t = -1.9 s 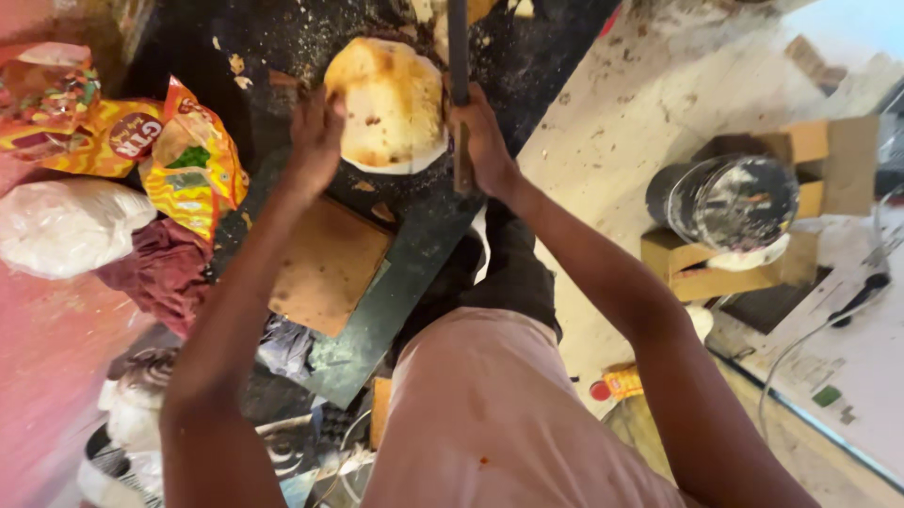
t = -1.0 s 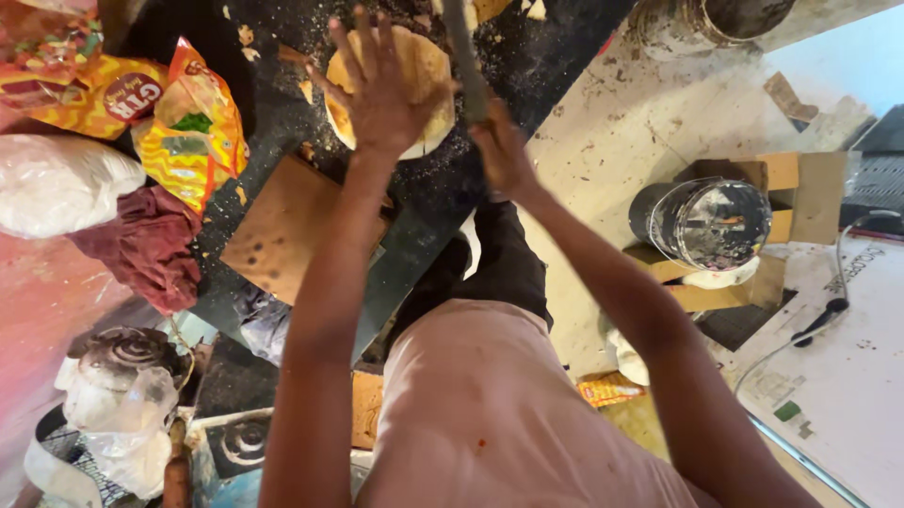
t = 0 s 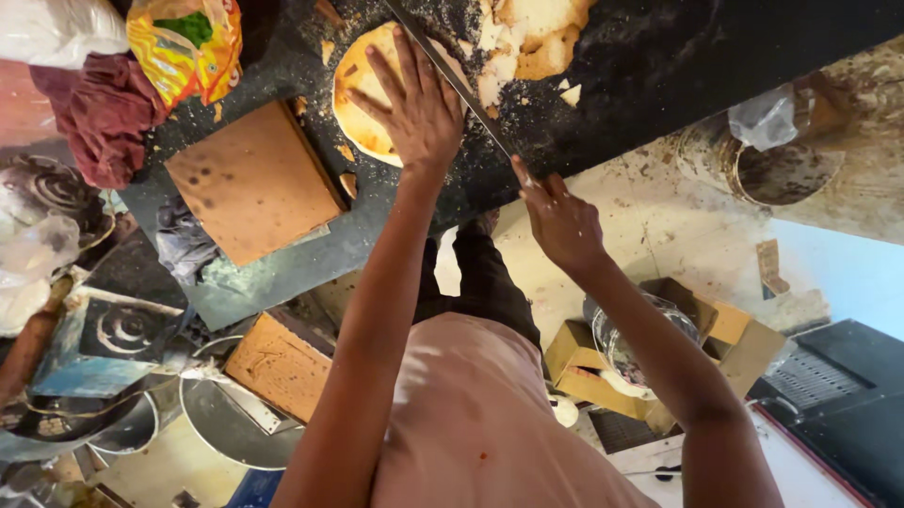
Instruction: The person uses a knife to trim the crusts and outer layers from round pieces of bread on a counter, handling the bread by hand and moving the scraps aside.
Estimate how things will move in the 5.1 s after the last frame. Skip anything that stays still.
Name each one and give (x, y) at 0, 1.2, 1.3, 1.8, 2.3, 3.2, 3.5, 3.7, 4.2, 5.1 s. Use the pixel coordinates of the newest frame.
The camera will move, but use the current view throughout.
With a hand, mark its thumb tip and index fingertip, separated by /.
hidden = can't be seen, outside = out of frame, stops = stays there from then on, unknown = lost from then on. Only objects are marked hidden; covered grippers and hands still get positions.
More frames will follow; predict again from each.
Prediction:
round stack of bread: (397, 93) (397, 93) (397, 93) (397, 93) (385, 93) (409, 76) stops
long knife with wooden handle: (477, 110) (484, 63) (467, 66) (452, 112) (422, 89) (447, 136) (450, 134) (446, 167) (469, 155) (529, 128)
left hand: (443, 78)/(411, 37) (438, 153)/(367, 82) (433, 152)/(371, 85) (380, 110)/(367, 17) (377, 150)/(351, 18) (450, 81)/(455, 33) (452, 79)/(457, 29) (454, 79)/(457, 37) (459, 66)/(473, 37) (307, 34)/(336, 41)
right hand: (519, 188)/(509, 149) (522, 113)/(525, 80) (508, 115)/(513, 84) (438, 210)/(462, 180) (414, 141)/(409, 113) (416, 216)/(443, 183) (418, 224)/(443, 191) (416, 238)/(443, 205) (444, 232)/(469, 202) (466, 86)/(474, 61)

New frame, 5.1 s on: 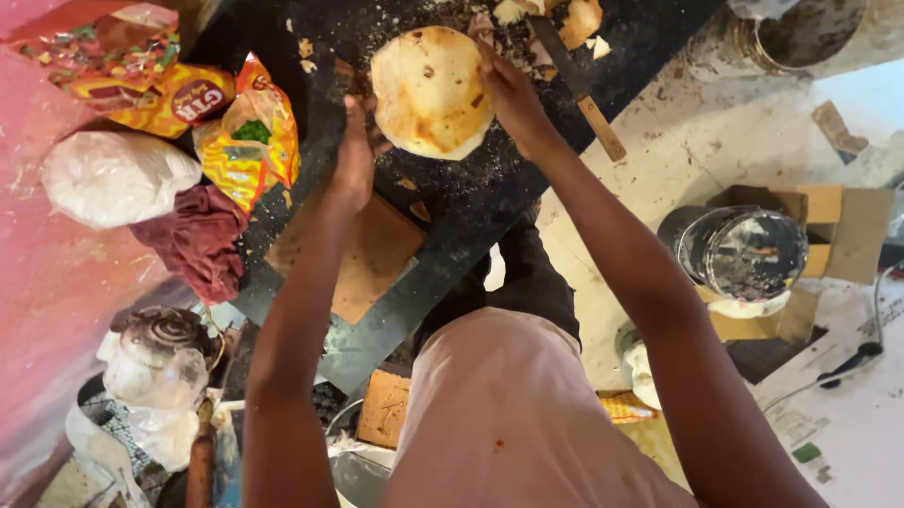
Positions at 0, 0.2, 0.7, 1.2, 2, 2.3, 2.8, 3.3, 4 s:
round stack of bread: (431, 92) (429, 101) (427, 104) (424, 95) (428, 81) (428, 81) (428, 81) (410, 100) (402, 103)
long knife with wooden handle: (568, 71) (568, 71) (568, 71) (536, 108) (492, 138) (497, 134) (561, 76) (561, 76) (495, 107)
left hand: (345, 96)/(366, 94) (340, 86)/(344, 67) (406, 108)/(360, 57) (457, 167)/(461, 91) (475, 79)/(471, 33) (475, 75)/(471, 32) (345, 71)/(343, 67) (434, 157)/(378, 151) (455, 161)/(443, 87)
right hand: (488, 74)/(486, 51) (501, 75)/(502, 38) (502, 101)/(499, 64) (530, 171)/(543, 129) (487, 217)/(498, 178) (495, 210)/(504, 172) (495, 112)/(514, 66) (436, 21)/outside (524, 171)/(527, 152)

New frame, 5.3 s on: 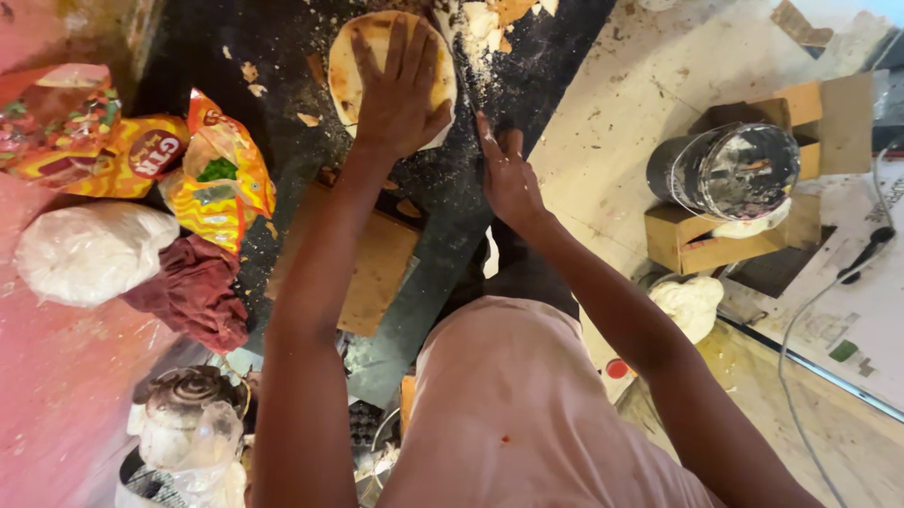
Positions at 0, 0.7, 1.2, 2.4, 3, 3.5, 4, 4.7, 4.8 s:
round stack of bread: (391, 78) (395, 104) (387, 111) (389, 128) (406, 141) (410, 135) (426, 136) (392, 142) (385, 136)
long knife with wooden handle: (468, 85) (548, 113) stops
left hand: (449, 103)/(427, 40) (340, 52)/(352, 36) (351, 151)/(326, 138) (318, 162)/(303, 128) (345, 148)/(348, 113) (328, 98)/(363, 65) (346, 72)/(382, 64) (315, 133)/(325, 102) (320, 135)/(332, 99)
right hand: (499, 178)/(488, 130) (425, 182)/(445, 137) (431, 88)/(427, 46) (438, 68)/(417, 43) (443, 92)/(417, 69) (458, 85)/(429, 65) (443, 193)/(469, 112) (423, 125)/(431, 71) (415, 108)/(412, 67)

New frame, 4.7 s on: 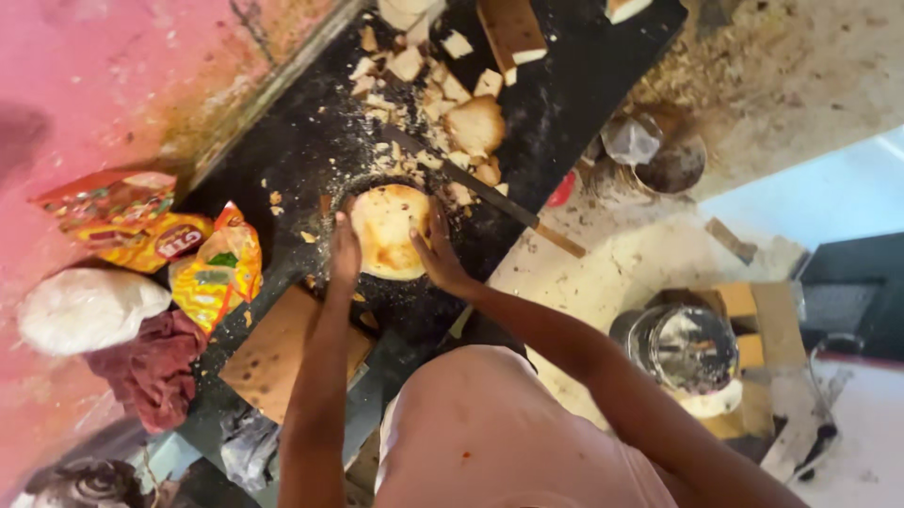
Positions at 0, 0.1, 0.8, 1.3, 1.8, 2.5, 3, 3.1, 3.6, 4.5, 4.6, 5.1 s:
round stack of bread: (390, 230) (383, 227) (371, 220) (342, 174) (252, 63) (179, 248) stops
long knife with wooden handle: (492, 195) (492, 195) (492, 195) (492, 195) hidden hidden (394, 167) (389, 176) (387, 217) (307, 301) (332, 295) (378, 308)
left hand: (331, 215)/(347, 200) (335, 218)/(353, 199) (339, 237)/(339, 215) (313, 197)/(321, 177) (241, 124)/(248, 107) (219, 138)/(227, 115) (450, 480)/(520, 378) outside/(538, 399) outside/(576, 468) outside outside outside
right hand: (418, 229)/(433, 194) (415, 216)/(420, 190) (417, 193)/(412, 172) (390, 225)/(382, 141) (336, 150)/(311, 51) (374, 90)/(364, 79) (458, 194)/(459, 194) (459, 205)/(462, 202) (456, 238)/(448, 208) (349, 287)/(330, 264) (383, 284)/(360, 258) (439, 313)/(436, 303)

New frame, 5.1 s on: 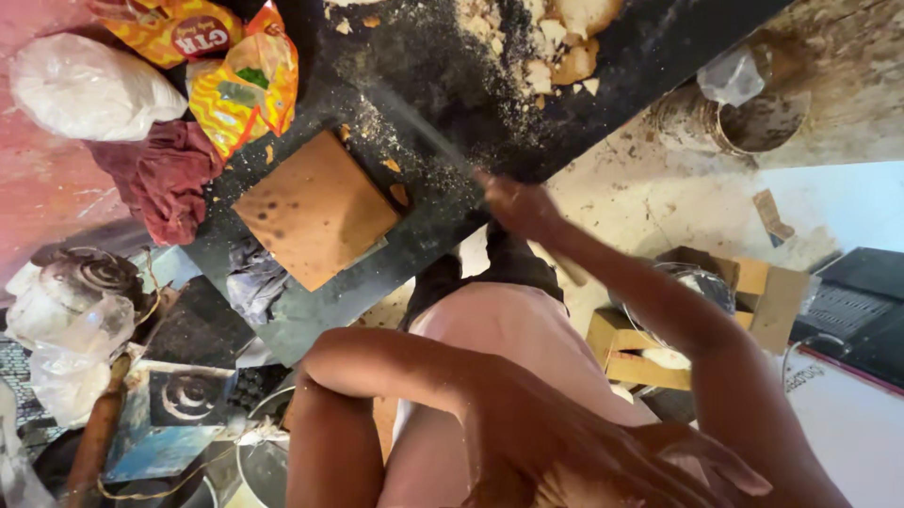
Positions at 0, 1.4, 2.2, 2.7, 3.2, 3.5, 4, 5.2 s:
long knife with wooden handle: (466, 167) (550, 118) (479, 82) (475, 156) (446, 144) (561, 112) (599, 62) (577, 67)
square brown-crusted bread slab: (315, 209) (325, 221) (351, 190) (373, 172) (373, 172) (373, 172) (373, 172) (273, 253)
pile of bread crust scraps: (558, 31) (606, 5) outside outside outside outside outside (601, 15)
left hand: outside/(818, 448) (374, 173)/(321, 134) (382, 191)/(339, 156) (383, 199)/(345, 165) (387, 202)/(351, 168) (378, 199)/(341, 169) (387, 184)/(350, 155) (250, 225)/(231, 214)
right hand: (493, 198)/(492, 186) (541, 138)/(541, 123) (450, 51)/(460, 54) (459, 142)/(464, 157) (433, 128)/(431, 92) (531, 114)/(534, 77) (544, 24)/(546, 7) (351, 220)/(348, 194)

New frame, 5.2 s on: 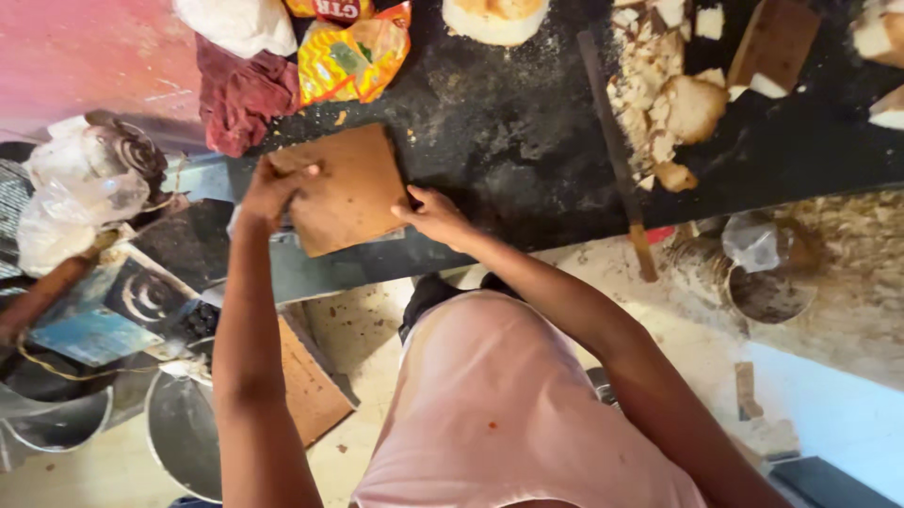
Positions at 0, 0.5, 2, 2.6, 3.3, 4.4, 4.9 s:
long knife with wooden handle: (616, 152) (616, 152) (616, 152) (616, 152) (616, 152) (629, 165) (561, 186)
square brown-crusted bread slab: (340, 189) (483, 174) (506, 163) (424, 146) (388, 110) (395, 160) (450, 160)
left hand: (312, 169)/(299, 154) (442, 187)/(398, 149) (484, 138)/(458, 121) (413, 148)/(391, 112) (430, 138)/(438, 112) (388, 135)/(360, 105) (410, 141)/(395, 140)
right hand: (400, 206)/(407, 184) (526, 195)/(543, 170) (539, 171)/(564, 155) (764, 269)/(773, 304) (544, 144)/(557, 132) (620, 186)/(623, 171) (566, 218)/(563, 193)

